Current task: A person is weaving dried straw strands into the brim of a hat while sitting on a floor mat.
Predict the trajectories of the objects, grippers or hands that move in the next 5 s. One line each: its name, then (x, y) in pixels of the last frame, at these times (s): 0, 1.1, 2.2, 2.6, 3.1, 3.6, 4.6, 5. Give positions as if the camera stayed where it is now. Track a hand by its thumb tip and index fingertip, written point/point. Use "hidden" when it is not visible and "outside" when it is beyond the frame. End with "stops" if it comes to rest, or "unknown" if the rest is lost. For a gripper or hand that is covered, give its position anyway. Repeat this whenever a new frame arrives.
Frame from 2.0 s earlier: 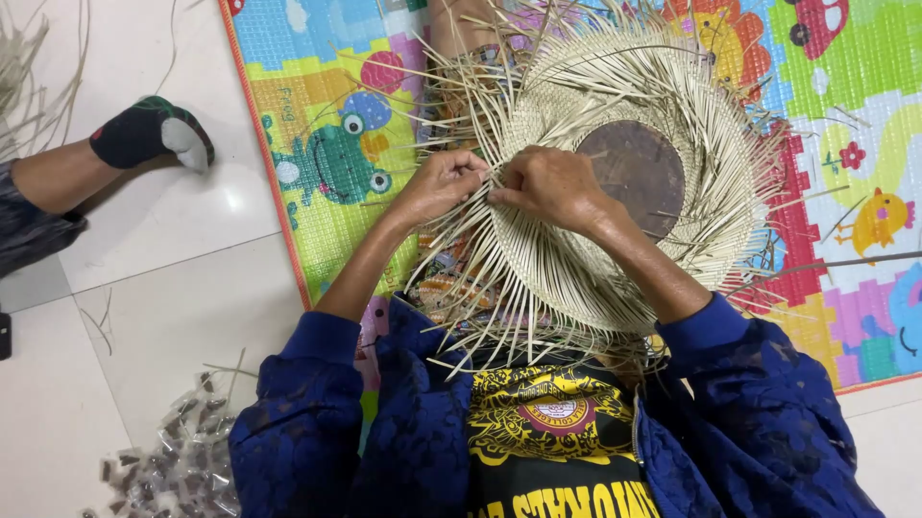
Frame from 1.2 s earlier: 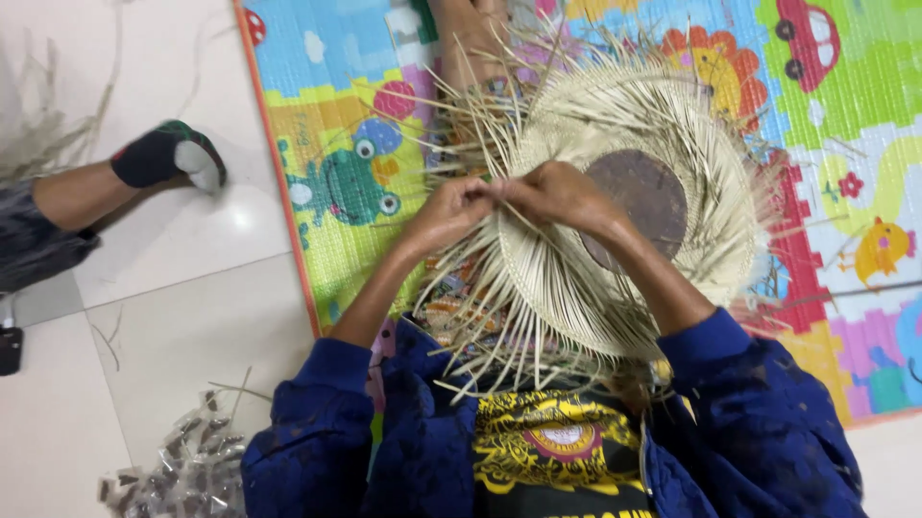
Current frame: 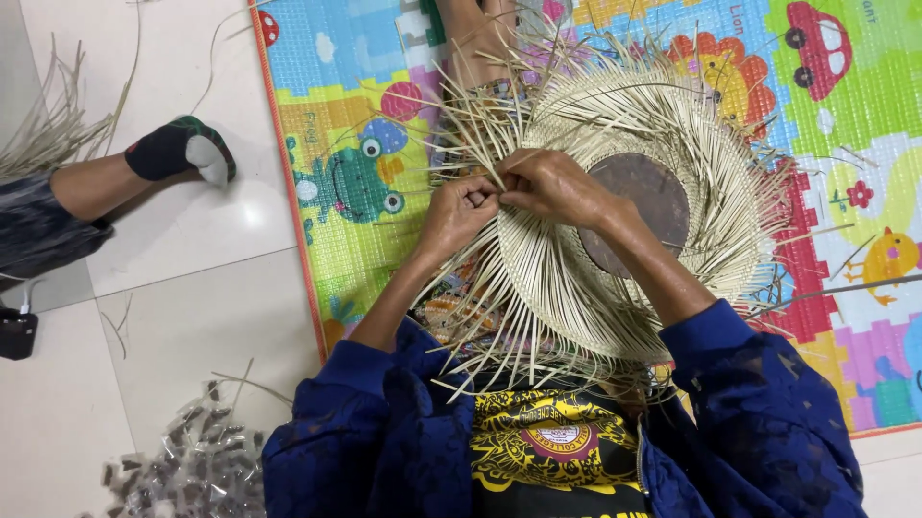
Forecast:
left hand: (498, 200)/(501, 198) (503, 188)/(492, 197) (495, 185)/(498, 193) (494, 185)/(495, 192) (500, 184)/(495, 176) (498, 175)/(493, 171) (499, 186)/(503, 189) (495, 188)/(495, 189)
right hand: (502, 193)/(503, 184) (501, 168)/(504, 157) (513, 192)/(505, 188) (508, 151)/(506, 144) (513, 173)/(505, 162) (513, 204)/(514, 198) (514, 193)/(500, 169) (517, 188)/(500, 169)

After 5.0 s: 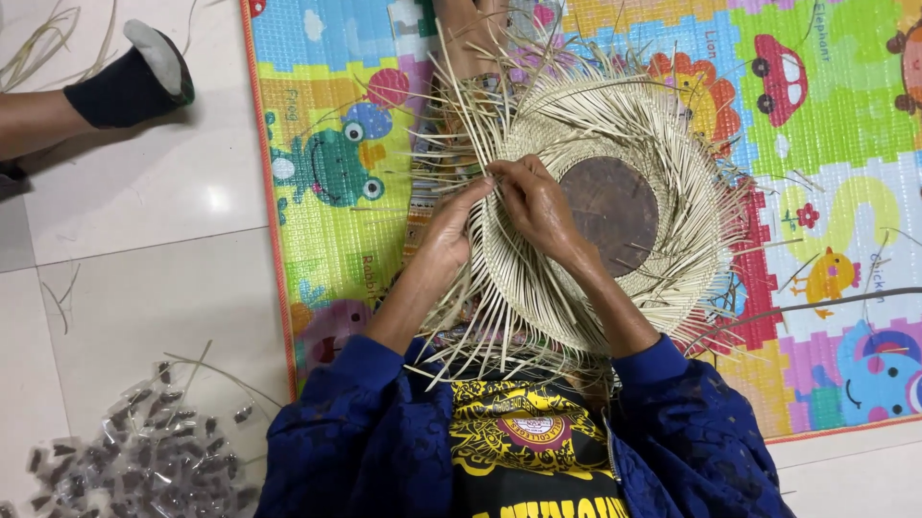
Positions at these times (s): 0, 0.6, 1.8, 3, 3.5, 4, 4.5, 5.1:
left hand: (483, 186)/(482, 188) (486, 187)/(487, 180) (491, 196)/(488, 198) stops
right hand: (506, 188)/(491, 168) (497, 193)/(486, 173) (404, 274)/(396, 257) (505, 191)/(506, 186) (550, 164)/(553, 162) (492, 189)/(493, 176) (503, 178)/(500, 176) (495, 179)/(495, 173)

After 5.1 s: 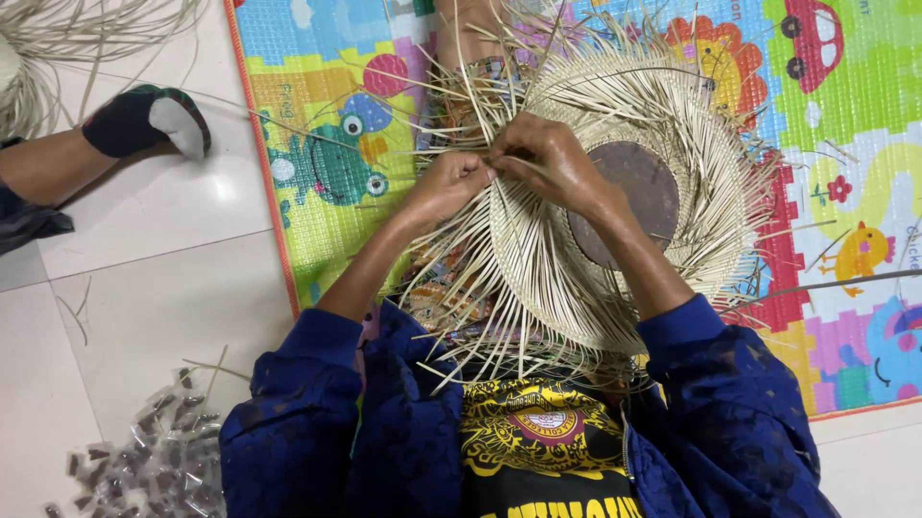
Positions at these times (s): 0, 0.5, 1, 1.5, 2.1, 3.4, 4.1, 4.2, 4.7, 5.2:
left hand: (488, 173)/(491, 185) (497, 172)/(495, 164) (484, 160)/(489, 161) (493, 166)/(489, 177) (497, 169)/(492, 167) (501, 173)/(482, 165) (490, 176)/(475, 174) (493, 178)/(473, 169) (491, 175)/(475, 172) (509, 171)/(495, 179)
right hand: (496, 162)/(496, 156) (506, 167)/(505, 155) (506, 193)/(500, 187) (507, 166)/(504, 160) (512, 157)/(508, 146) (513, 168)/(504, 153) (507, 178)/(493, 156) (507, 173)/(492, 154) (510, 172)/(499, 159) (535, 161)/(546, 148)

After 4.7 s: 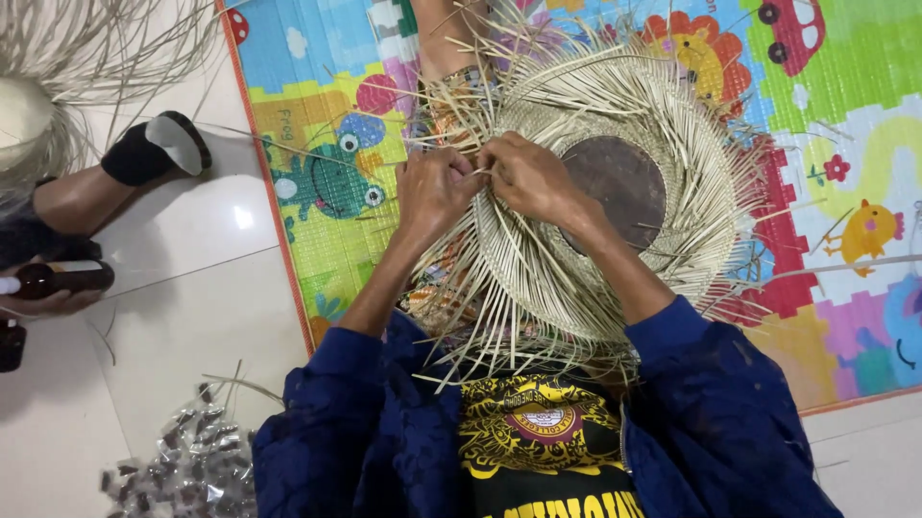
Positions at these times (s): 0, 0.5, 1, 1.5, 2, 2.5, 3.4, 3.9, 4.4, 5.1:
left hand: (480, 183)/(465, 182) (492, 177)/(480, 186) (469, 188)/(477, 185) (483, 195)/(483, 193) (470, 179)/(474, 179) (474, 174)/(477, 172) (470, 163)/(474, 172) (488, 205)/(486, 209) (490, 227)/(495, 239) (473, 205)/(479, 207)
right hand: (498, 178)/(486, 167) (512, 165)/(522, 152) (494, 181)/(492, 170) (489, 191)/(483, 181) (496, 188)/(504, 187) (522, 140)/(527, 142) (623, 147)/(637, 139) (638, 139)/(648, 133) (632, 139)/(644, 127) (675, 95)/(691, 71)

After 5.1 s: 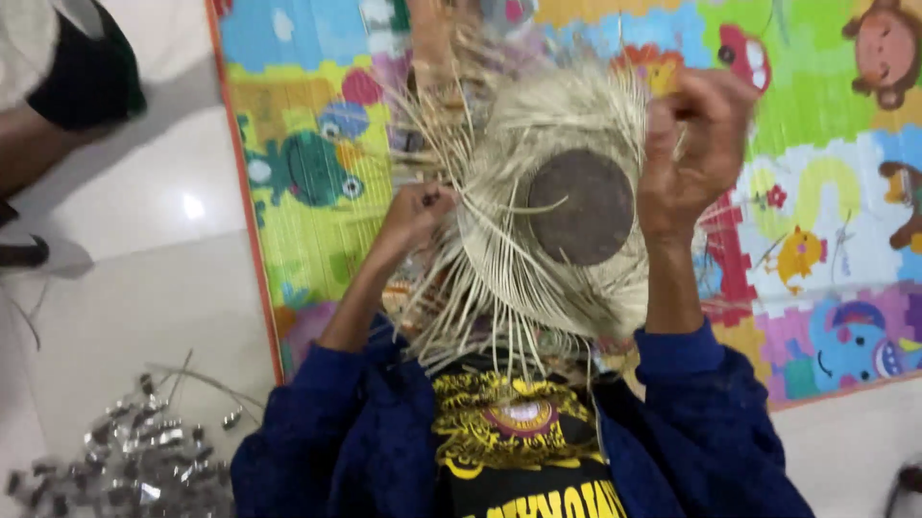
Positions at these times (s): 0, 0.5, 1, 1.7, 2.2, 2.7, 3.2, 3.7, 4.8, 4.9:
right hand: (660, 103)/(677, 81) (469, 186)/(474, 179) (473, 191)/(479, 185) (466, 191)/(463, 190) (457, 191)/(451, 190) (466, 179)/(461, 177) (471, 203)/(482, 194) (471, 192)/(486, 186) (466, 214)/(466, 213) (464, 205)/(465, 202)

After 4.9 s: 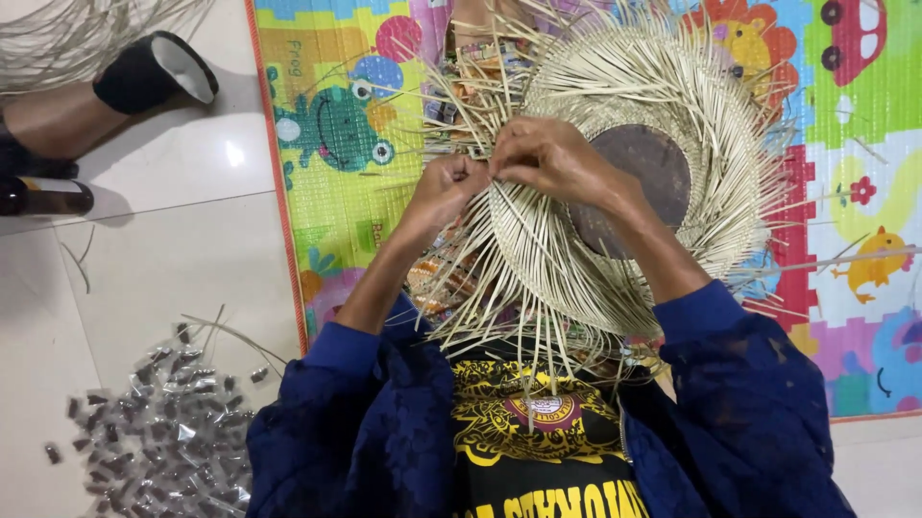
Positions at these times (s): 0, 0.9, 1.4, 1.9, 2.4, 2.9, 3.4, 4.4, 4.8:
left hand: (487, 178)/(487, 183) (483, 169)/(481, 165) (480, 168)/(485, 181) (491, 167)/(489, 176) (485, 162)/(483, 168) (491, 172)/(489, 190) (495, 169)/(489, 167) (479, 173)/(484, 177) (501, 179)/(491, 179)
right hand: (499, 177)/(500, 173) (500, 188)/(506, 185) (504, 171)/(499, 170) (502, 148)/(496, 141) (500, 188)/(503, 180) (608, 224)/(582, 225) (507, 168)/(494, 155) (429, 254)/(422, 234) (485, 191)/(483, 180)

